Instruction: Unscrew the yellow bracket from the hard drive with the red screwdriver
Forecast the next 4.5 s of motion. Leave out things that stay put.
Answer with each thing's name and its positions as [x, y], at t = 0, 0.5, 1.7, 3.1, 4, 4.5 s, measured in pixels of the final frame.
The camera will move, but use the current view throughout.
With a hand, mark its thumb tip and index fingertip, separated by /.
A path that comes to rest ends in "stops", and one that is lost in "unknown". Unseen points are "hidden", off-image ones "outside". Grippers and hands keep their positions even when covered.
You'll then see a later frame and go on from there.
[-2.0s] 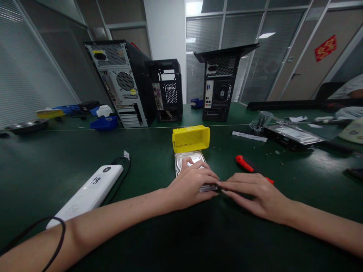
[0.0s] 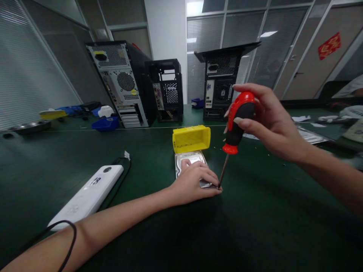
red and black screwdriver: [233, 139] [233, 140] [231, 136] [232, 139] [242, 144] [244, 147]
right hand: [237, 123]/[233, 89] [238, 125]/[234, 89] [233, 120]/[229, 95] [235, 124]/[233, 91] [254, 133]/[257, 93] [256, 147]/[262, 103]

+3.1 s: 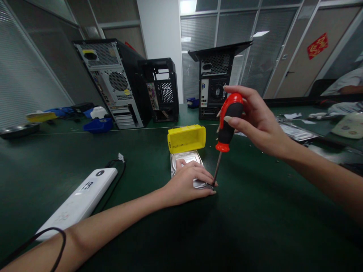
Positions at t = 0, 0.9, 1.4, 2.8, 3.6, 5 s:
red and black screwdriver: [225, 138] [234, 143] [236, 147] [235, 143] [235, 140] [234, 140]
right hand: [228, 123]/[225, 90] [245, 132]/[246, 92] [247, 147]/[251, 102] [243, 141]/[244, 96] [240, 132]/[243, 90] [238, 134]/[238, 91]

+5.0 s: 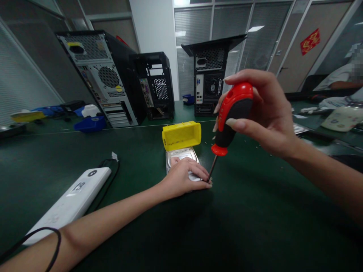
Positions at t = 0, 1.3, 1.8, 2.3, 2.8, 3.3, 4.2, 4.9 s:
red and black screwdriver: [226, 134] [218, 134] [209, 134] [212, 133] [210, 131] [215, 133] stops
left hand: [212, 188]/[210, 185] [211, 180]/[212, 177] [211, 182]/[215, 181] [212, 182]/[216, 181] [211, 180]/[215, 180] [211, 182]/[212, 181] [211, 179]/[215, 182] [211, 177]/[213, 181]
right hand: [230, 129]/[228, 83] [213, 129]/[217, 95] [211, 105]/[197, 92] [219, 90]/[198, 89] [219, 88]/[207, 95] [218, 95]/[215, 101] [233, 82]/[205, 97] [233, 93]/[210, 97]

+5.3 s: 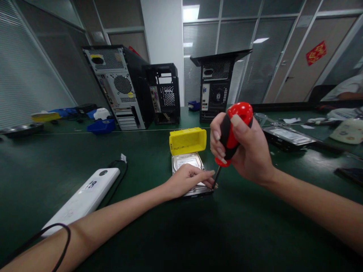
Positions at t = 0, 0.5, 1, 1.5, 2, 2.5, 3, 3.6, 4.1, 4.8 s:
red and black screwdriver: [230, 142] [226, 142] [226, 141] [223, 142] [223, 142] [224, 142] [222, 142] [226, 142] [226, 141] [227, 145]
left hand: [216, 174]/[217, 187] [212, 165]/[215, 187] [214, 175]/[218, 185] [214, 197]/[219, 189] stops
right hand: [234, 118]/[229, 120] [248, 106]/[217, 111] [245, 106]/[218, 110] [238, 111]/[212, 109] [236, 112]/[212, 108] [216, 125]/[221, 111] [225, 113]/[216, 113] [223, 117]/[221, 115] [230, 108]/[220, 118] [241, 112]/[226, 127]

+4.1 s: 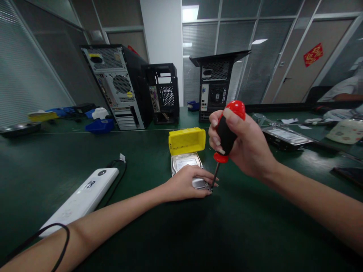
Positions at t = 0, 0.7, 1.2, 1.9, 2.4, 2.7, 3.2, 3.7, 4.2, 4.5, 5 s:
red and black screwdriver: [226, 141] [226, 145] [235, 147] [225, 145] [227, 146] [221, 143] [228, 143] [229, 145] [227, 144] [233, 145] [284, 114]
right hand: [230, 109]/[219, 118] [240, 112]/[226, 127] [234, 119]/[233, 126] [239, 111]/[210, 124] [223, 126]/[223, 117] [232, 112]/[210, 104] [230, 112]/[224, 106] [223, 117]/[227, 118] [225, 115]/[226, 118] [224, 114]/[228, 113] [322, 42]/[315, 53]

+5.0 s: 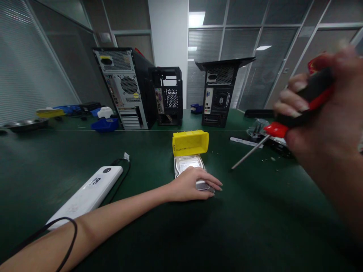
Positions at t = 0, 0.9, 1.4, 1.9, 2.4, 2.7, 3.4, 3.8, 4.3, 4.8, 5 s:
red and black screwdriver: [289, 121] [255, 197] [242, 201] [230, 204] [179, 190] [170, 176] [172, 168] [221, 177] [252, 184] [301, 203] [301, 203]
silver hard drive: [192, 173] [192, 173] [193, 179] [182, 179] [147, 169] [143, 159] [144, 152] stops
yellow plastic bin: [191, 143] [191, 143] [191, 143] [191, 143] [191, 143] [191, 143] [191, 143] [198, 142] [196, 142] [194, 144] [194, 145]
left hand: [215, 197]/[224, 189] [172, 193]/[166, 167] [187, 205]/[172, 168] [169, 203]/[160, 173] [134, 189]/[130, 164] [139, 174]/[124, 154] [147, 158]/[129, 144] [202, 151]/[191, 125] [195, 144]/[183, 132] [190, 144]/[187, 135] [190, 142]/[187, 135]
right hand: [327, 56]/[320, 66] [228, 204]/[212, 169] unknown

